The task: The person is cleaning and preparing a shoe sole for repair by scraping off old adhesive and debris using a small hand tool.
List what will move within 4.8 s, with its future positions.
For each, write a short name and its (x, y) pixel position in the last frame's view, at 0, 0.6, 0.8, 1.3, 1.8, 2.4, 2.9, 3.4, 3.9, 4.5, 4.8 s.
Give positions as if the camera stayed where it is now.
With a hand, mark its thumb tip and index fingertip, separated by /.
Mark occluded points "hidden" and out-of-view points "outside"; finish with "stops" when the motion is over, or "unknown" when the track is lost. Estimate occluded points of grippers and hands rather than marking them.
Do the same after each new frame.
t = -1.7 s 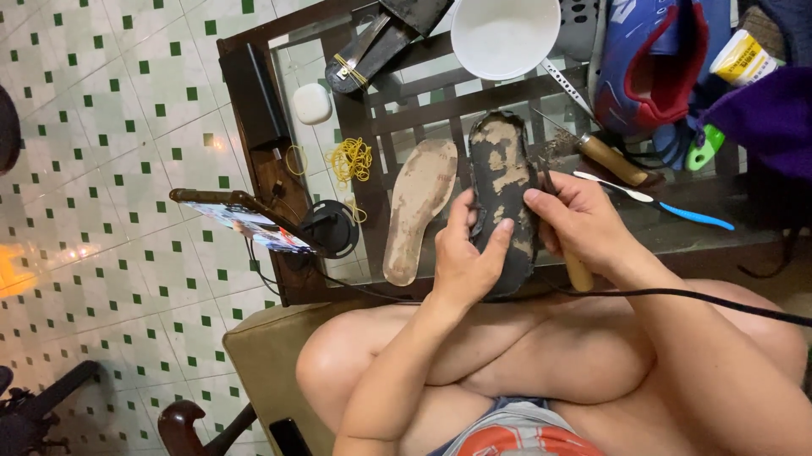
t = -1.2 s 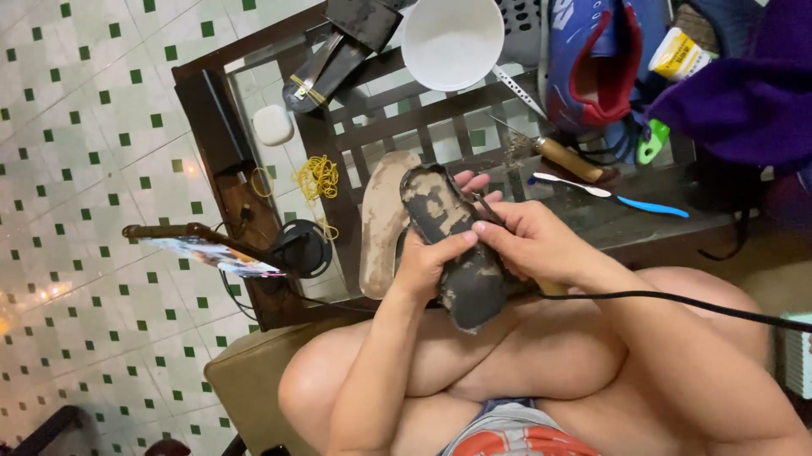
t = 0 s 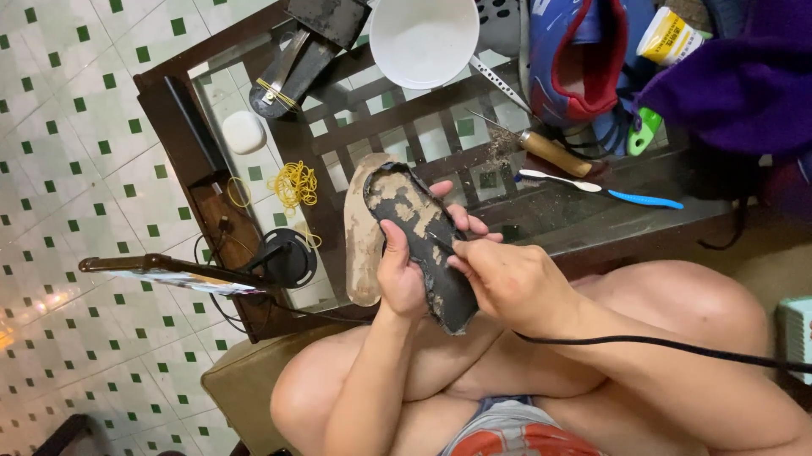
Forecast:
black worn shoe sole with tan patches: (422, 244) (426, 245) (426, 244) (427, 247) (428, 248) (430, 250) (429, 248) (430, 248) (430, 248) (440, 252) (441, 253)
scraper with pale wooden handle and dark shaft: (477, 276) (480, 278) (480, 278) (480, 279) (480, 281) (482, 280) (482, 279) (487, 267) stops
left hand: (375, 220)/(443, 181) (376, 221)/(450, 180) (374, 221)/(451, 182) (374, 221)/(458, 189) stops

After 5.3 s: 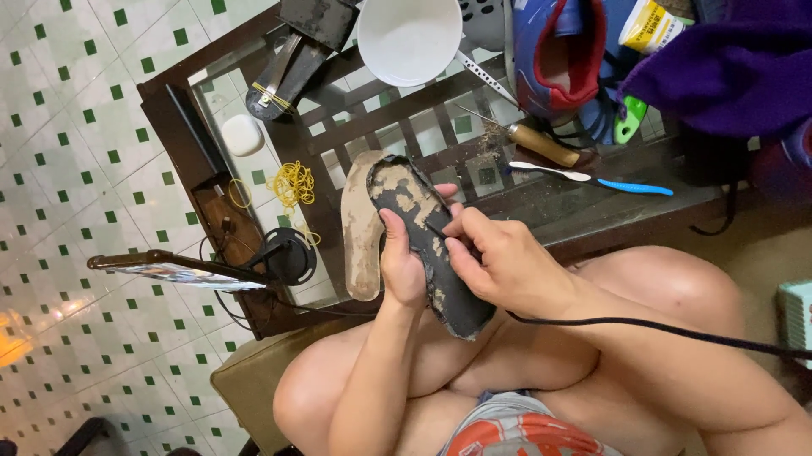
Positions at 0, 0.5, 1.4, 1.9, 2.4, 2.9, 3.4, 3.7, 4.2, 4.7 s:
black worn shoe sole with tan patches: (429, 244) (420, 238) (452, 169) (452, 168) (432, 189) (439, 185) (442, 181) (442, 183) (440, 199) (434, 213)
scraper with pale wooden handle and dark shaft: (476, 255) (499, 258) (514, 225) (513, 225) (507, 236) (507, 229) (508, 229) (507, 230) (514, 244) (520, 236)
left hand: (377, 212)/(452, 187) (385, 222)/(455, 186) (271, 239)/(178, 254) (326, 262)/(249, 289) (454, 228)/(397, 180) (279, 252)/(181, 276) (361, 264)/(317, 277) (425, 233)/(379, 191) (419, 203)/(432, 190) (413, 196)/(427, 201)
right hand: (452, 245)/(448, 242) (455, 245)/(459, 240) (472, 199)/(479, 202) (472, 200)/(479, 201) (461, 216)/(469, 224) (467, 210)/(471, 213) (468, 206)/(468, 205) (467, 204)/(472, 214) (465, 222)/(475, 235) (471, 197)/(478, 211)

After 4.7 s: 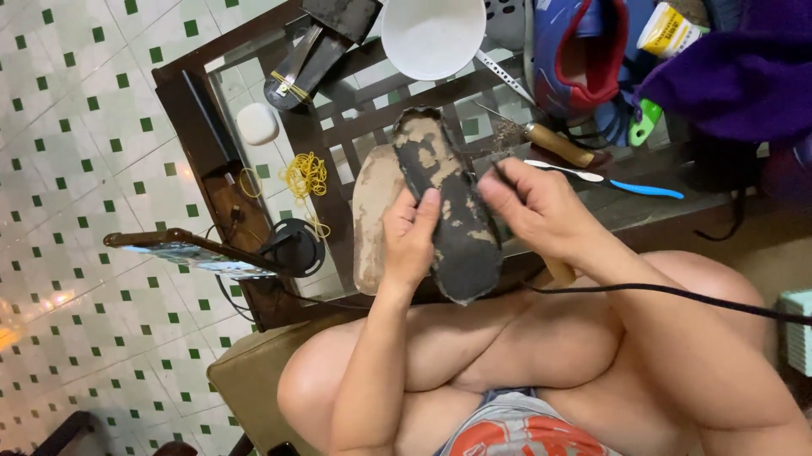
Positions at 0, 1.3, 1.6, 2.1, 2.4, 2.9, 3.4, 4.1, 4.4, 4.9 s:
black worn shoe sole with tan patches: (447, 205) (445, 208) (443, 212) (452, 214) (447, 213) (450, 216) (459, 223) (468, 224) (447, 223) (452, 218)
scraper with pale wooden handle and dark shaft: (533, 228) (495, 238) (495, 238) (497, 236) (494, 234) (508, 219) (506, 226) (509, 199) (526, 152) (499, 194)
left hand: (428, 187)/(440, 193) (432, 203)/(450, 234) (425, 206)/(445, 233) (438, 208)/(455, 234) (429, 207)/(445, 235) (433, 201)/(449, 226) (441, 212)/(456, 229) (450, 220)/(454, 243) (428, 206)/(435, 232) (431, 211)/(442, 232)
right hand: (487, 188)/(492, 203) (466, 215)/(462, 211) (468, 216)/(461, 210) (468, 215)/(461, 210) (467, 216)/(463, 212) (475, 198)/(470, 193) (464, 212)/(466, 205) (479, 182)/(491, 189) (492, 137)/(516, 166) (453, 175)/(475, 195)

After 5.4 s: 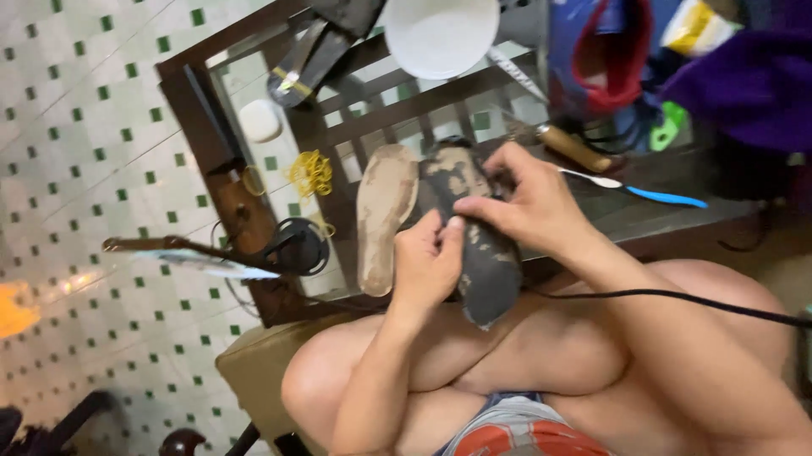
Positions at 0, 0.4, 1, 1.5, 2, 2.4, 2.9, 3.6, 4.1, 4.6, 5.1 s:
black worn shoe sole with tan patches: (469, 232) (478, 228) (470, 229) (463, 230) (418, 231) (416, 233) (432, 234) (436, 238) (434, 235) (426, 233) (432, 237)
scraper with pale wooden handle and dark shaft: (514, 199) (513, 195) (541, 208) (537, 217) (561, 168) (663, 172) (665, 154) (638, 153) stops
awl with brown wooden handle and thin needle: (554, 137) (554, 137) (554, 137) (554, 137) (554, 137) (554, 137) (554, 137) (544, 133) (580, 114) (482, 245) (487, 242)
left hand: (453, 223)/(460, 243) (459, 223)/(459, 251) (451, 214)/(452, 246) (457, 209)/(461, 225) (409, 194)/(413, 207) (410, 202)/(413, 207) (412, 220)/(420, 226) (420, 222)/(424, 232) (417, 215)/(443, 207) (398, 211)/(434, 160) (398, 211)/(450, 169)
right hand: (461, 210)/(488, 180) (485, 170)/(491, 183) (484, 183)/(483, 187) (482, 202)/(478, 198) (508, 155)/(529, 141) (589, 143)/(586, 145) (608, 135)/(623, 122) (534, 148)/(551, 139) (568, 128)/(575, 102) (479, 256)/(453, 227) (479, 250)/(460, 236)

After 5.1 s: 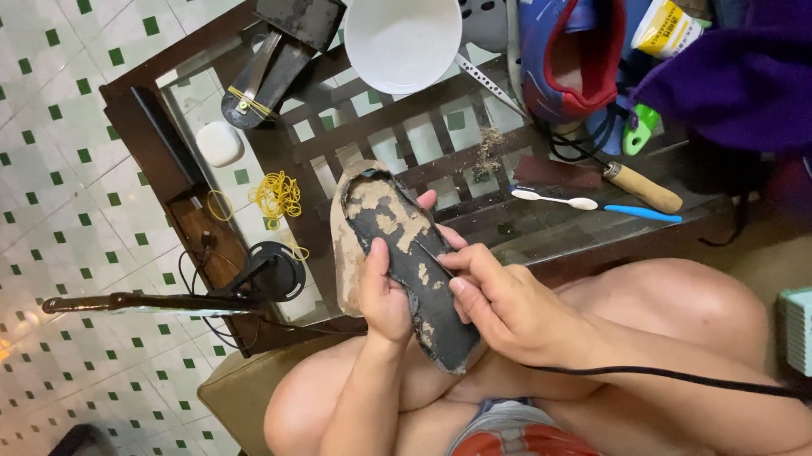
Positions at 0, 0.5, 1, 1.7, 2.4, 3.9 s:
left hand: (375, 243)/(427, 191) (376, 247)/(429, 196) (380, 246)/(429, 195) (380, 247)/(431, 198) (379, 249)/(433, 203) (395, 247)/(444, 204)
right hand: (463, 282)/(442, 267) (464, 288)/(450, 282) (462, 283)/(449, 277) (462, 288)/(451, 282) (461, 289)/(448, 281) (469, 278)/(457, 260)

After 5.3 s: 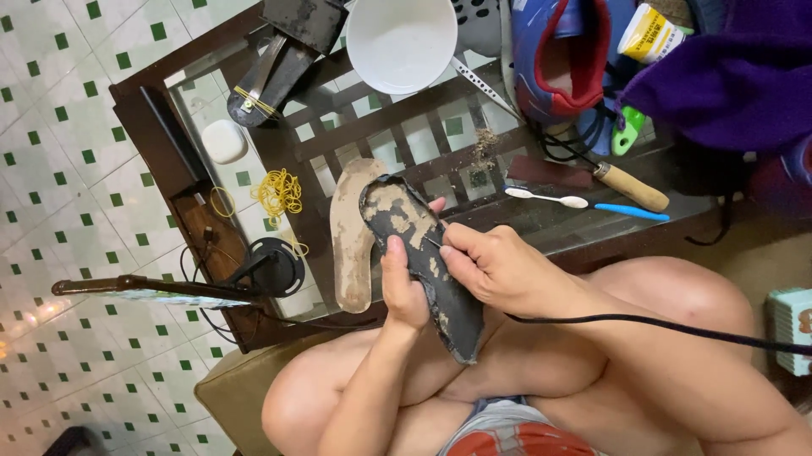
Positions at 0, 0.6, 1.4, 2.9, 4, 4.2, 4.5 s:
left hand: (392, 239)/(433, 201) (389, 241)/(433, 202) (386, 242)/(431, 203) (407, 228)/(441, 198) stops
right hand: (448, 249)/(460, 272) (444, 252)/(456, 272) (444, 253)/(453, 278) (452, 247)/(458, 269) (456, 258)/(464, 270) (463, 255)/(459, 261) (461, 254)/(472, 259)

